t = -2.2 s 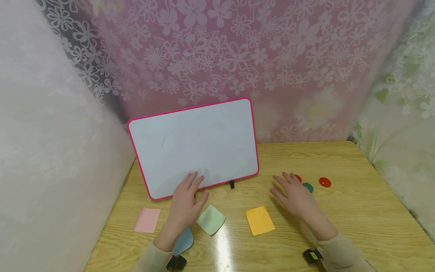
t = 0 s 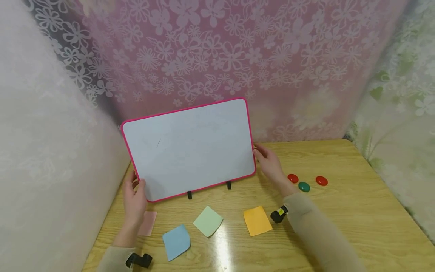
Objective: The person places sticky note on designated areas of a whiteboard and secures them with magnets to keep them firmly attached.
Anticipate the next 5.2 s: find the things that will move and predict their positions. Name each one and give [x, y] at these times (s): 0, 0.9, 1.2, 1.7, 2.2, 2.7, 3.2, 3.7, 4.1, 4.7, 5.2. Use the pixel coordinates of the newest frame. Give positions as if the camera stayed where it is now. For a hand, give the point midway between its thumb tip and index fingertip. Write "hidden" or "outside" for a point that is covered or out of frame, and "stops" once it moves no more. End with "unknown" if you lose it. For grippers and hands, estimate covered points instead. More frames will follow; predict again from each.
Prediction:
pink-framed whiteboard: [192, 150] [192, 150] [192, 150] [193, 150] [195, 150] [201, 149] [211, 144] [220, 140] [225, 139] stops
left hand: [142, 173] [147, 179] [148, 181] [149, 181] [150, 179] [155, 177] [164, 168] [172, 162] [177, 160] stops
right hand: [258, 146] [256, 149] [256, 151] [257, 152] [258, 152] [263, 153] [271, 151] [279, 150] [284, 150] stops

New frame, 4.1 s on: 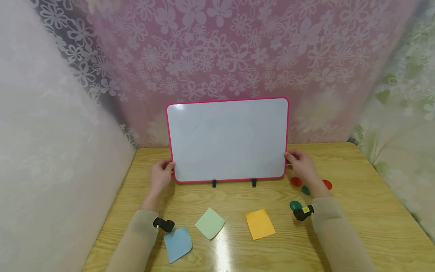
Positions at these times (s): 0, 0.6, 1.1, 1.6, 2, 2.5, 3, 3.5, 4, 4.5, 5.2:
left hand: [179, 161] [182, 159] [181, 159] [176, 167] [174, 182] [166, 198] [159, 208] [154, 213] [150, 213] [147, 217] [144, 218]
right hand: [288, 153] [291, 154] [291, 154] [294, 157] [305, 169] [320, 179] [328, 182] [329, 184] stops

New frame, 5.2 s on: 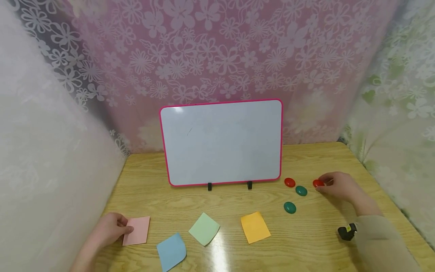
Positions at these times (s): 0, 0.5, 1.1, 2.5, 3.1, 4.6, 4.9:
pink sticky note: [137, 231] [138, 233] [138, 232] [151, 209] [162, 199] [190, 190] [194, 190]
round red magnet: [318, 184] [318, 183] [318, 184] [312, 179] [304, 173] [277, 169] [273, 168]
left hand: [136, 227] [137, 229] [137, 228] [148, 205] [159, 196] [187, 187] [191, 188]
right hand: [321, 184] [322, 185] [322, 184] [314, 179] [307, 175] [281, 170] [276, 170]

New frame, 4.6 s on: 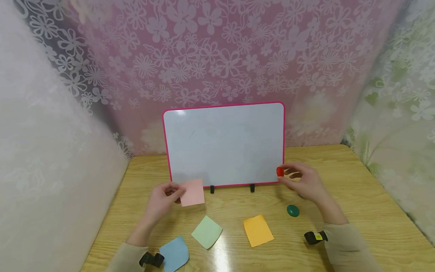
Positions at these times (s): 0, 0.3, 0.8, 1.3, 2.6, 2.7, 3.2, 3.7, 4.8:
pink sticky note: [192, 193] [196, 193] [199, 194] [205, 189] [204, 185] [203, 181] [202, 168] [201, 158] [198, 150]
round red magnet: [280, 172] [275, 171] [268, 171] [252, 175] [231, 173] [230, 170] [220, 160] [215, 153] [208, 141]
left hand: [190, 190] [193, 190] [196, 190] [203, 185] [202, 182] [201, 178] [199, 166] [199, 155] [196, 146]
right hand: [284, 173] [279, 173] [271, 173] [256, 178] [235, 175] [233, 172] [224, 162] [219, 155] [213, 142]

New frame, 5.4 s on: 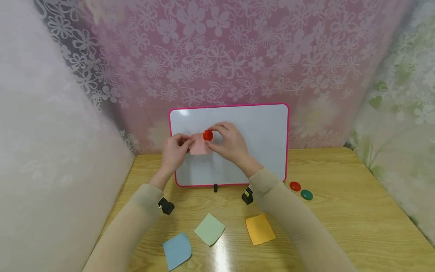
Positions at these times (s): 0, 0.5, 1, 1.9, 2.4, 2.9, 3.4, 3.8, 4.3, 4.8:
pink sticky note: [200, 144] [195, 139] [195, 136] [195, 134] stops
round red magnet: [208, 135] [204, 133] [201, 129] [197, 124] stops
left hand: [199, 140] [194, 134] [194, 131] [193, 128] [193, 127] [193, 127] [191, 127] [190, 132] [194, 146] [205, 170]
right hand: [212, 137] [209, 134] [205, 129] [201, 125] [200, 123] [200, 122] [202, 122] [208, 127] [215, 146] [230, 172]

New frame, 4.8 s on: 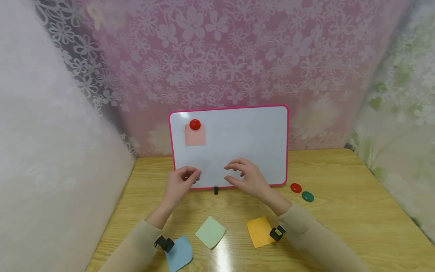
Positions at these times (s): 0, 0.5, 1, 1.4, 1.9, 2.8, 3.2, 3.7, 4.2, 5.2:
left hand: [206, 173] [207, 196] [200, 209] [198, 220] [198, 230] [195, 237] [194, 239] [192, 240] stops
right hand: [230, 174] [249, 185] [269, 189] [284, 196] [293, 207] [298, 216] stops

